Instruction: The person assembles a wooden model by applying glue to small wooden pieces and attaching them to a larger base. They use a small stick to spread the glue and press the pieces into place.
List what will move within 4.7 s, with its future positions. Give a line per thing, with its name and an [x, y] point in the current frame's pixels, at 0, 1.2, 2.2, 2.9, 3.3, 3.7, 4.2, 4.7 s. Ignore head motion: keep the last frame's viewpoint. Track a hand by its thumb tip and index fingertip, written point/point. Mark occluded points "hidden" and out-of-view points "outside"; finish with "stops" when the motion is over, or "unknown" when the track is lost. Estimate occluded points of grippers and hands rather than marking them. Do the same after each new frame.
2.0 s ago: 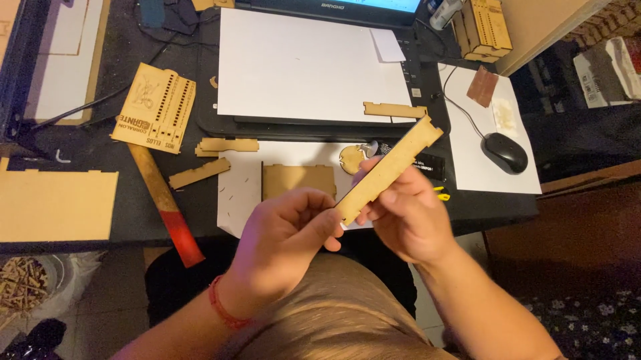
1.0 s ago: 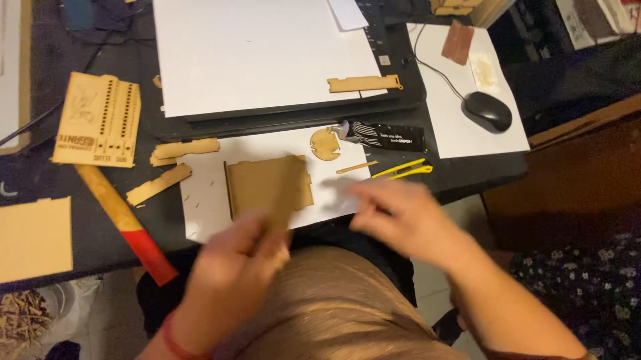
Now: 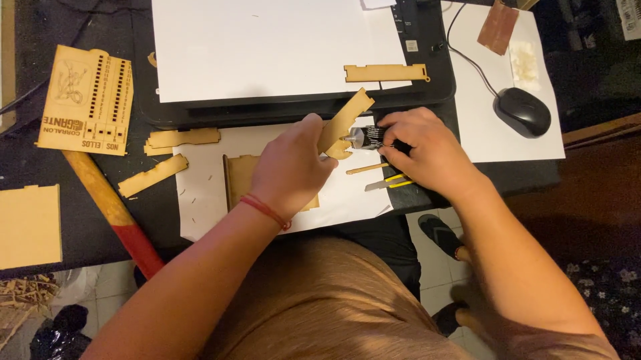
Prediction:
long notched wooden strip with a small ring at one end: [340, 124] [340, 126] [341, 127] [340, 127] [340, 126] [339, 126] [340, 125] [282, 129]
small thin wooden glue stick: [367, 168] [376, 164] [352, 153] [356, 171] [351, 155] [345, 152] [360, 165] [374, 143]
left hand: [331, 161]/[323, 140] [327, 160]/[319, 142] [327, 160]/[321, 141] [328, 159]/[320, 137] [328, 158]/[320, 138] [328, 157]/[320, 139] [324, 161]/[319, 135] [281, 157]/[276, 153]
right hand: [382, 150]/[387, 148] [390, 163]/[387, 161] [365, 170]/[358, 157] [368, 185]/[360, 173] [357, 170]/[355, 154] [358, 168]/[348, 154] [376, 176]/[364, 166] [399, 158]/[387, 142]

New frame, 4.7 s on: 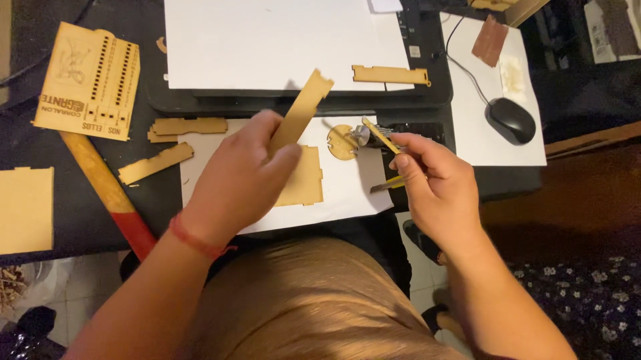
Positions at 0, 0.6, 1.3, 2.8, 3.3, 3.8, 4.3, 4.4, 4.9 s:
long notched wooden strip with a small ring at one end: [295, 120] [286, 153] [284, 175] [275, 175] [274, 178] [300, 162] [325, 168] [326, 167] [328, 172]
small thin wooden glue stick: [383, 138] [376, 143] [365, 150] [367, 140] [358, 140] [424, 102] [390, 150] [391, 149] [395, 152]
left hand: [294, 147]/[286, 145] [264, 170]/[275, 181] [258, 187]/[269, 196] [252, 189]/[264, 201] [254, 189]/[265, 196] [292, 177]/[292, 204] [308, 190]/[303, 215] [307, 190]/[301, 216] [309, 196]/[290, 223]
right hand: [405, 154]/[394, 138] [394, 155]/[394, 147] [381, 158]/[376, 136] [378, 151]/[376, 145] [376, 151]/[378, 157] [428, 109]/[450, 127] [396, 158]/[412, 167] stops

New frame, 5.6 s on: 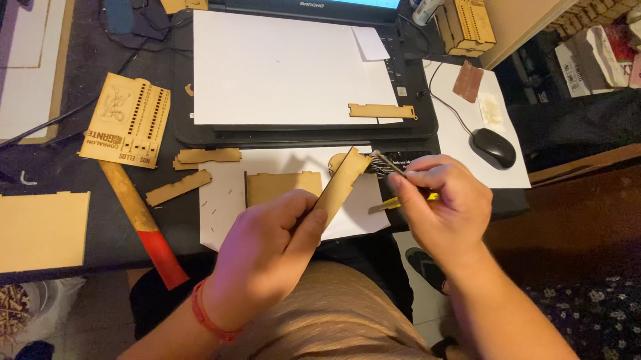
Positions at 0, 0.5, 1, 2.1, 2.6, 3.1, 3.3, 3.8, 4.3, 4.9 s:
small thin wooden glue stick: [392, 166] [368, 192] [364, 202] [354, 220] [356, 193] [359, 192] [354, 217] [361, 195] [363, 206] [358, 236]
left hand: [319, 214]/[297, 238] [317, 200]/[302, 227] [317, 199]/[298, 229] [323, 201]/[324, 220] [322, 202]/[341, 196] [325, 203]/[342, 200] [320, 199]/[333, 202] [322, 202]/[329, 215] [320, 196]/[333, 201] [326, 198]/[338, 202]
right hand: [395, 174]/[409, 187] [375, 201]/[391, 203] [369, 212]/[386, 217] [365, 231]/[375, 227] [366, 207]/[377, 209] [369, 206]/[378, 204] [366, 228]/[373, 226] [372, 205]/[382, 200] [376, 214]/[381, 211] [372, 244]/[372, 237]

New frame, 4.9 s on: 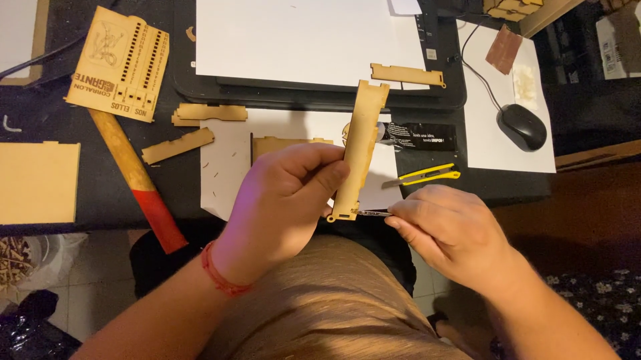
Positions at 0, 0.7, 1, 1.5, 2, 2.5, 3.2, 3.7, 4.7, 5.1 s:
long notched wooden strip with a small ring at one end: [360, 150] [367, 157] [368, 158] [371, 165] [383, 184] [382, 186] [387, 191] [384, 204] [384, 220] [386, 220]
small thin wooden glue stick: [376, 213] [378, 234] [379, 226] [398, 223] [396, 221] [397, 221] [425, 183] [428, 172] [451, 179] [459, 182]
left hand: [345, 169]/[357, 174] [351, 174]/[357, 187] [352, 174]/[357, 184] [354, 175]/[364, 187] [370, 189]/[377, 208] [371, 193]/[389, 201] [372, 206]/[362, 224] [373, 212]/[383, 222] [373, 222]/[388, 229] [376, 223]/[385, 236]
right hand: [391, 223]/[391, 216] [399, 242]/[400, 234] [397, 233]/[401, 231] [410, 229]/[415, 220] [407, 224]/[408, 213] [409, 223]/[404, 214] [447, 189]/[446, 183] [449, 177]/[438, 177] [466, 191]/[476, 184] [467, 198]/[488, 201]

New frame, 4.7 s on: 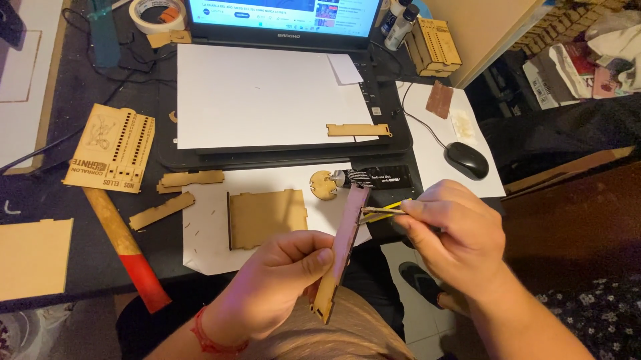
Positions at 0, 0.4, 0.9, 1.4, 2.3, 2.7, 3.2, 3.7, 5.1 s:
long notched wooden strip with a small ring at one end: [342, 252] [342, 251] [345, 252] [341, 244] [307, 231] [256, 173] [268, 174] [264, 180] [256, 188]
small thin wooden glue stick: [386, 210] [390, 211] [391, 217] [397, 202] [369, 187] [339, 192] [339, 196] hidden hidden
left hand: [331, 254]/[347, 260] [333, 254]/[344, 265] [334, 257]/[341, 273] [325, 255]/[326, 266] [298, 245]/[294, 262] [241, 180]/[235, 200] [247, 168]/[244, 179] [248, 173]/[254, 179] [227, 218]/[220, 224]
right hand: [398, 218]/[405, 212] [400, 223]/[414, 224] [399, 227]/[416, 225] [409, 214]/[423, 214] [383, 194]/[386, 194] [352, 200]/[353, 206] [352, 188]/[356, 190] [275, 177]/[271, 179] [267, 190]/[265, 190]

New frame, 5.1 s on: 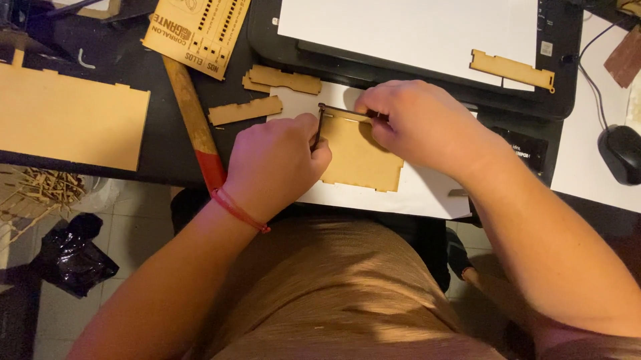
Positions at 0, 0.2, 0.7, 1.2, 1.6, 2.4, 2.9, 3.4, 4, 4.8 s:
long notched wooden strip with a small ring at one end: [361, 117] [360, 117] [344, 114] [349, 116] [348, 118] [351, 122] [343, 117] hidden hidden [341, 110]
left hand: [315, 144]/[306, 149] [317, 142]/[304, 148] [316, 142]/[303, 145] [318, 140]/[308, 143] [319, 142]/[306, 145] [313, 142]/[300, 148] [332, 138]/[302, 152] [326, 199]/[344, 108] [328, 188]/[343, 116] [332, 201]/[335, 84]
right hand: [373, 125]/[370, 123] [371, 124]/[365, 122] [356, 118]/[379, 126] [369, 121]/[375, 123] [367, 122]/[367, 124] [364, 125]/[356, 131] [381, 119]/[371, 137] [359, 116]/[340, 124] [365, 125]/[359, 138] [370, 115]/[356, 125]

